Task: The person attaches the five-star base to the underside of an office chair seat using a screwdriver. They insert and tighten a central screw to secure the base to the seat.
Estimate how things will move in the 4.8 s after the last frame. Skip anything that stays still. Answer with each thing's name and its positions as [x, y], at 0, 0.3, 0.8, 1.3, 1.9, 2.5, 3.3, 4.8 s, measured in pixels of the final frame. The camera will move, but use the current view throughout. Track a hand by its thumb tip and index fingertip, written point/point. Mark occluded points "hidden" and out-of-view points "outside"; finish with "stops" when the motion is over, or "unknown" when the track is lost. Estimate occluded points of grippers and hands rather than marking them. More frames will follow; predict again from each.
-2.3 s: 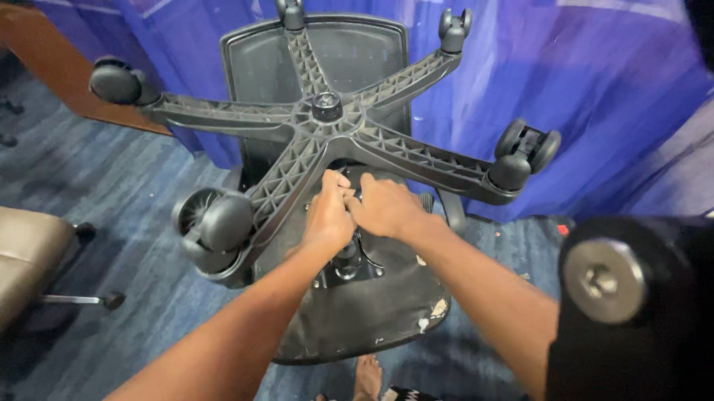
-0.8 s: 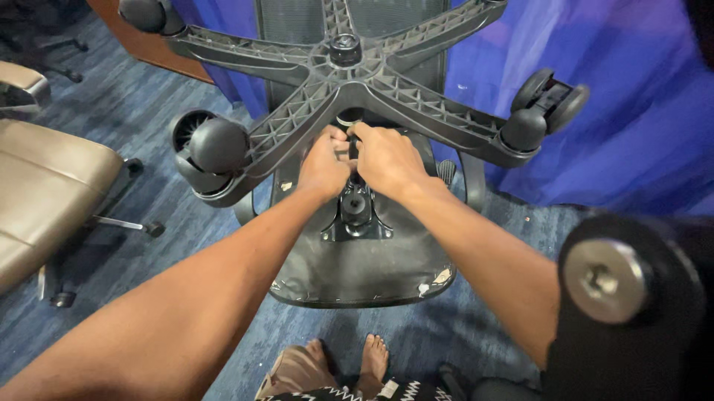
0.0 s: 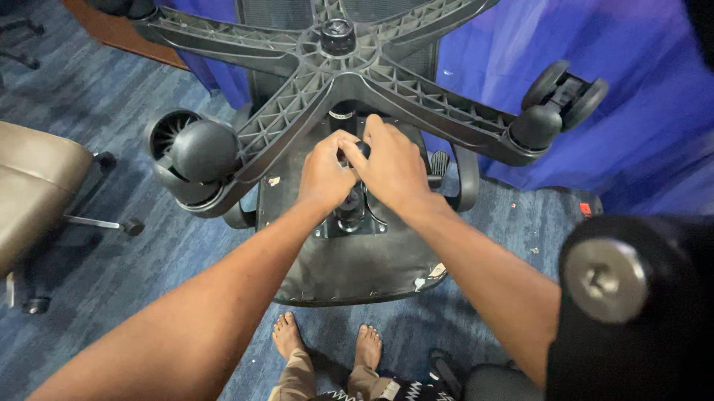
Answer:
right hand: [345, 145]/[369, 140] [357, 154]/[356, 143] [354, 154]/[350, 143] [358, 163]/[352, 146] [349, 162]/[354, 143] [341, 159]/[364, 146] [351, 151]/[358, 153] [344, 156]/[368, 148]

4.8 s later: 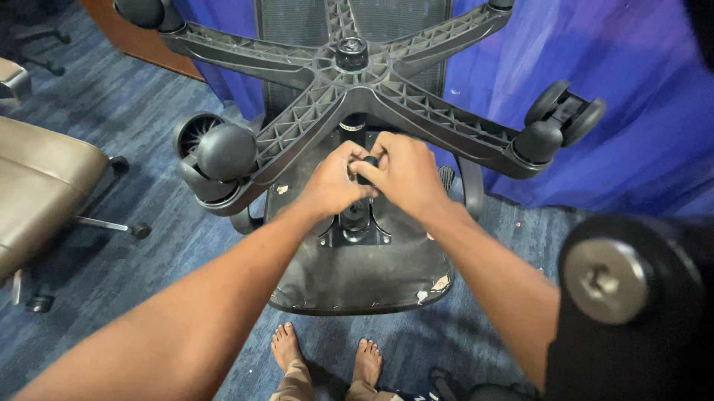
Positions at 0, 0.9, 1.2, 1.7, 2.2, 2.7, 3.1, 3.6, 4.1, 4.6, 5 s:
right hand: [357, 169]/[380, 162] [359, 166]/[368, 155] [359, 170]/[367, 147] [356, 177]/[351, 157] [361, 175]/[358, 164] [367, 171]/[367, 154] [365, 176]/[376, 158] [368, 176]/[369, 155] [370, 174]/[378, 164] [372, 178]/[382, 165] [373, 168]/[392, 165]

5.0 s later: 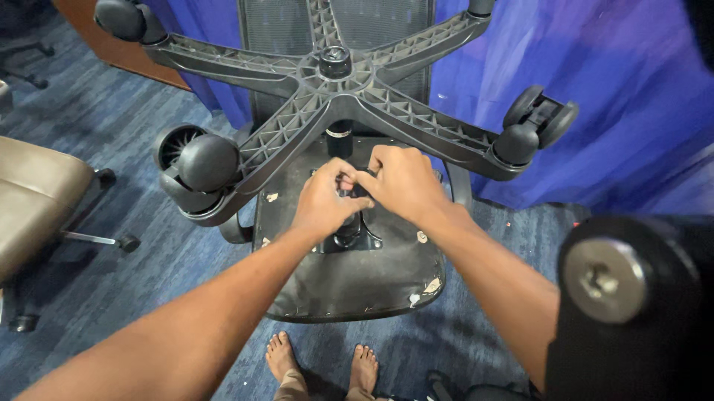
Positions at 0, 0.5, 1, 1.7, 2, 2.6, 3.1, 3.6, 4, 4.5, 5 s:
black-handled screwdriver: [364, 178] [361, 177] [373, 179] [363, 176] [362, 177] [374, 181] [369, 187] [371, 191] [370, 184] [373, 187] [368, 194]
left hand: [370, 205]/[352, 180] [364, 201]/[352, 178] [369, 207]/[364, 181] [370, 194]/[364, 170] [368, 195]/[358, 172] [376, 207]/[377, 184] [377, 209]/[362, 180] [375, 209]/[367, 184] [372, 202]/[373, 182] [374, 212]/[372, 184] [379, 215]/[363, 191]
right hand: [363, 176]/[381, 172] [356, 187]/[370, 173] [363, 187]/[365, 173] [363, 193]/[366, 167] [363, 184]/[388, 181] [367, 195]/[365, 176] [364, 188]/[394, 185] [373, 192]/[399, 189] [363, 203]/[381, 187] [364, 192]/[383, 184] [362, 182]/[388, 182]

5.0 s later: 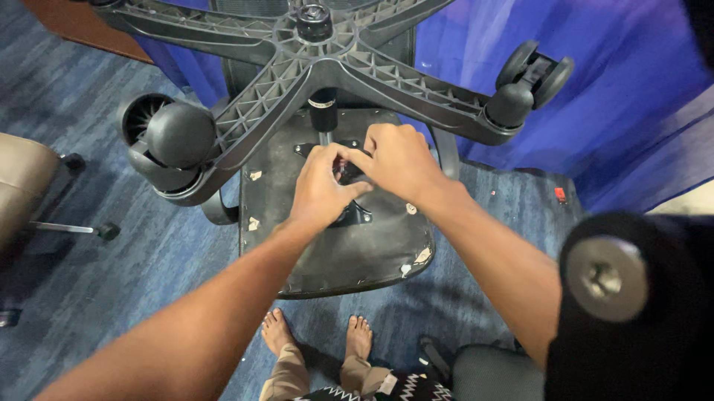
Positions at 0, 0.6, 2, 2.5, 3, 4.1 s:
black-handled screwdriver: [351, 167] [363, 159] [357, 159] [358, 161] [359, 166] [366, 155]
left hand: [364, 189]/[347, 164] [365, 179]/[356, 154] [366, 180]/[352, 155] [364, 182]/[352, 161] [362, 185]/[353, 163] [349, 174]/[370, 150]
right hand: [345, 154]/[373, 154] [361, 170]/[381, 157] [353, 156]/[378, 152] [355, 155]/[381, 157] [351, 156]/[385, 158] [348, 167]/[359, 145]

